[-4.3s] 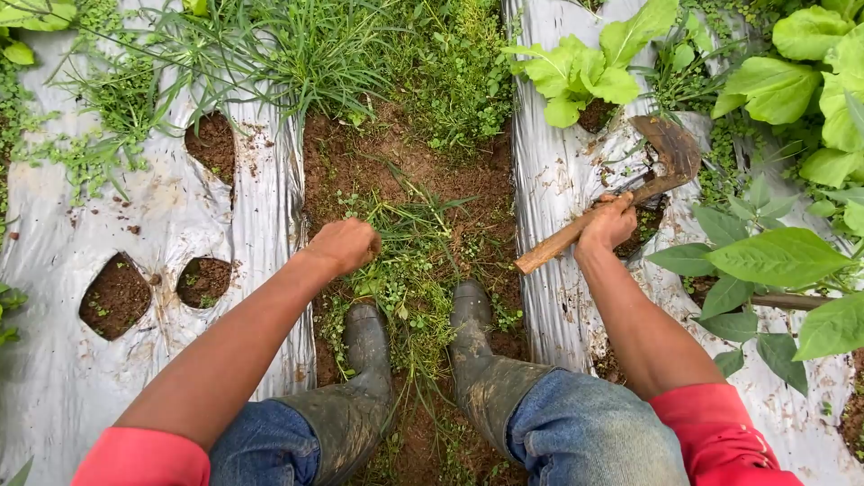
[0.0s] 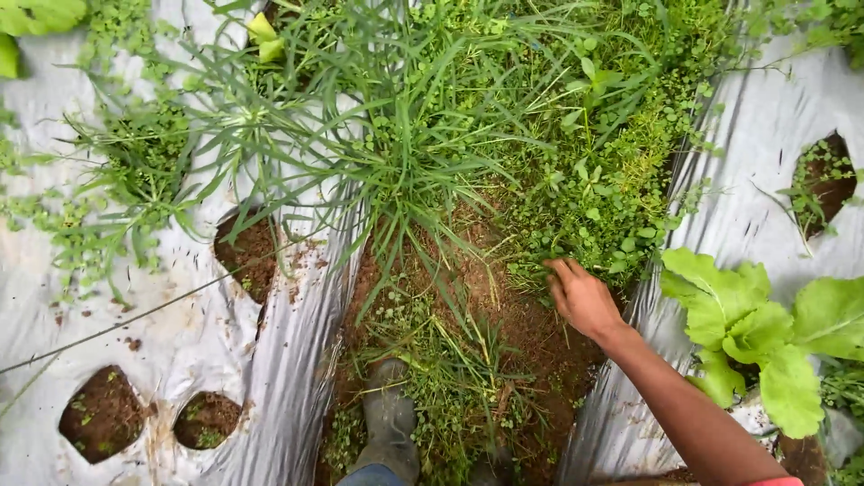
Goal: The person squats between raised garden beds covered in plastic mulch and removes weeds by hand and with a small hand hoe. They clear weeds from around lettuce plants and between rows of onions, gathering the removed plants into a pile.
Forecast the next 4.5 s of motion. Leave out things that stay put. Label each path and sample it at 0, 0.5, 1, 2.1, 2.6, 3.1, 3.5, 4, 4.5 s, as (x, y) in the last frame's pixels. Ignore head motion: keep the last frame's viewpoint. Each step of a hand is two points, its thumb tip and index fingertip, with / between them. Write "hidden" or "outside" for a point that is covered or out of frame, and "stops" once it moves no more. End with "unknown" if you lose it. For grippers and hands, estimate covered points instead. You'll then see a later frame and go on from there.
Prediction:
right hand: (553, 284)/(543, 272) (573, 285)/(562, 266) (652, 376)/(654, 354) outside outside outside outside outside outside

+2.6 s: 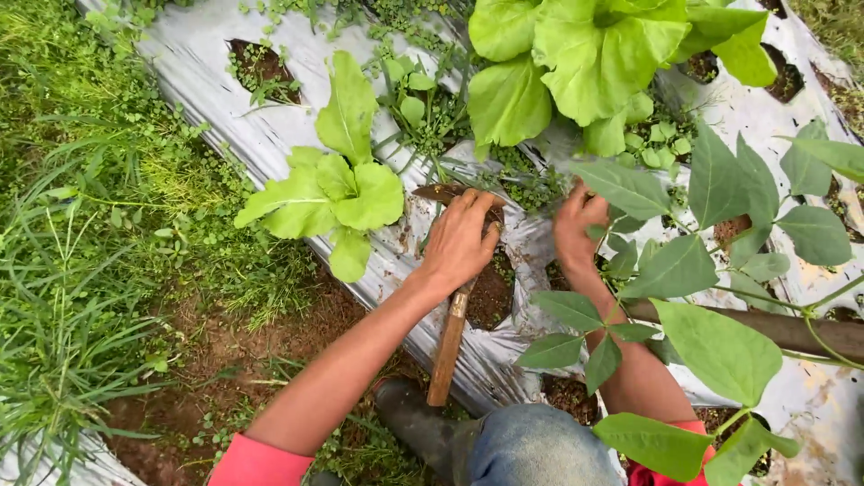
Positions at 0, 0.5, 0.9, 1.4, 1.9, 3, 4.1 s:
bunch of broadleaf weeds: (657, 143) (639, 136) (627, 131) (642, 100) (693, 112) hidden (620, 85)
left hand: (487, 229)/(497, 202) (577, 156)/(592, 139) (583, 107)/(607, 58) (582, 116)/(596, 88) (616, 113)/(613, 108) (580, 19)/outside (575, 19)/(573, 17)
right hand: (591, 184)/(602, 181) (641, 167)/(659, 170) (610, 169)/(621, 167) (600, 120)/(612, 104) (664, 128)/(713, 138) (583, 67)/(600, 51) (595, 105)/(606, 100)

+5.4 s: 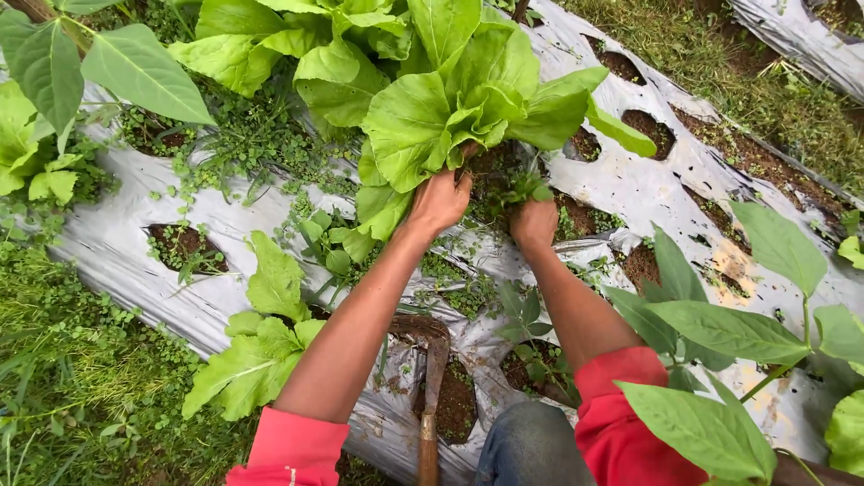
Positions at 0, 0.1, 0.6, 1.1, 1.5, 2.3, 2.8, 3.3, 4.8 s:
small hand hoe with wooden handle: (429, 418) (429, 418) (429, 418) (429, 418) (429, 418) (429, 418) (429, 418) (429, 418) (474, 385)
bunch of broadleaf weeds: (521, 189) (519, 196) (502, 216) (482, 239) (464, 260) (487, 268) (485, 269) (445, 282) outside
left hand: (471, 184)/(468, 197) (471, 187)/(467, 192) (470, 208)/(468, 208) (467, 222)/(468, 220) (441, 269)/(446, 267) (465, 313)/(477, 298) (474, 303)/(468, 279) (423, 360)/(434, 329) (314, 483)/(318, 471)
right hand: (517, 214)/(534, 197) (516, 216)/(529, 201) (458, 216)/(461, 197) (489, 228)/(486, 215) (471, 268)/(465, 258) (508, 308)/(510, 299) (481, 301)/(488, 298) (442, 328)/(446, 337) (457, 385)/(493, 345)

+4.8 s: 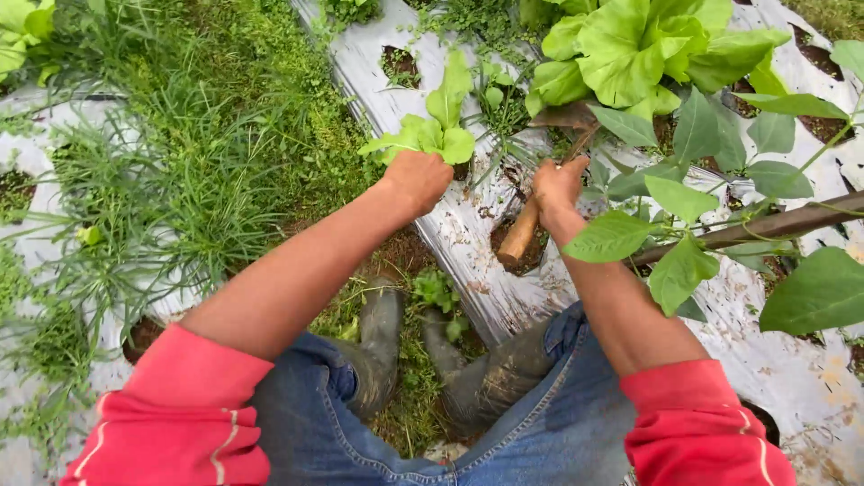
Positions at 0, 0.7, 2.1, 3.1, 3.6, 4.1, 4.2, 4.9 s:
small hand hoe with wooden handle: (556, 178) (536, 152) (543, 165) (541, 167) (546, 162) (578, 208) (573, 205) (548, 178)
tuft of long-bladed grass: (505, 128) (505, 127) (502, 121) (499, 124) (509, 117) (486, 235) (483, 238) (476, 244)
left hand: (424, 187)/(427, 189) (486, 127)/(493, 124) (480, 137)/(486, 136) (483, 138)/(492, 144) (496, 122)/(499, 128) (468, 229)/(468, 231) (467, 230)/(471, 231) (512, 163)/(501, 126)
right hand: (545, 166)/(584, 162) (521, 149)/(543, 149) (534, 158)/(552, 155) (536, 169)/(543, 164) (548, 157)/(550, 155) (579, 187)/(597, 200) (573, 195)/(605, 199) (567, 117)/(564, 112)

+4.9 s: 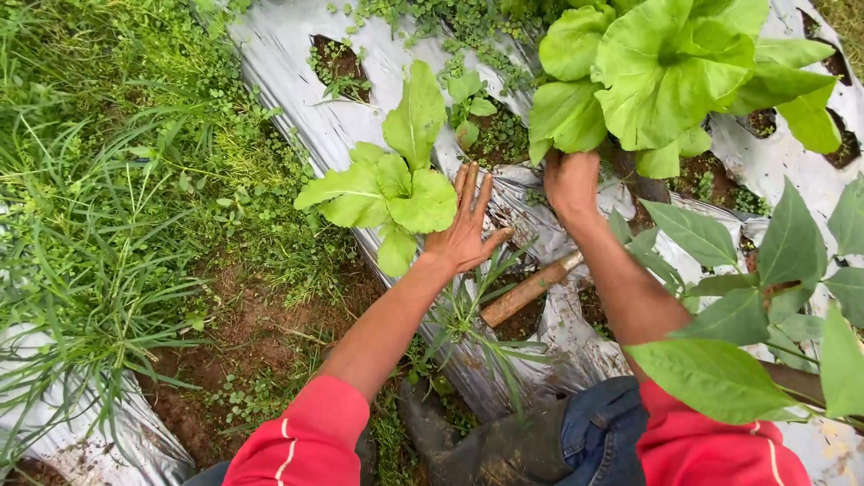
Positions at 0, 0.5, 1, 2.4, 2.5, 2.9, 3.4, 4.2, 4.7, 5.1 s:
small round-leaved weed clump: (468, 105) (468, 105) (468, 105) (462, 117) (467, 118) (484, 89) (484, 93) (495, 140) (493, 106) (474, 99)
right hand: (568, 152)/(564, 144) (560, 119)/(546, 103) (472, 159)/(473, 128) (491, 151)/(475, 131) (486, 151)/(477, 133) (487, 113)/(484, 90) (500, 96)/(483, 103) (524, 145)/(509, 136) (485, 146)/(493, 133) (495, 128)/(485, 106)

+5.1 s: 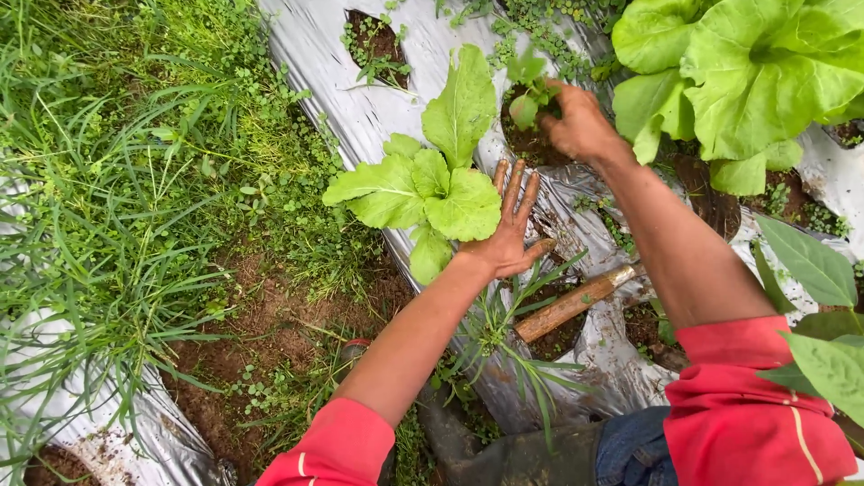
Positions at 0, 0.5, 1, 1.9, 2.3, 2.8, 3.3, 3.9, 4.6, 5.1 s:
small round-leaved weed clump: (528, 89) (522, 151) (544, 96) (568, 92) (599, 158) (612, 182) (591, 207) (604, 177) (445, 374) (366, 475)
left hand: (560, 243)/(537, 171) (554, 248)/(536, 181) (556, 239)/(537, 172) (553, 246)/(537, 173) (550, 247)/(539, 175) (552, 248)/(542, 179) (553, 248)/(542, 178) (554, 246)/(539, 177) (383, 354)/(372, 321) (303, 435)/(298, 391)
right hand: (545, 122)/(535, 95) (540, 165)/(526, 136) (559, 96)/(559, 108) (587, 120)/(577, 100) (607, 181)/(613, 170) (614, 211)/(629, 179) (625, 240)/(607, 226) (625, 192)/(629, 170) (442, 422)/(434, 367) (482, 382)/(476, 371)

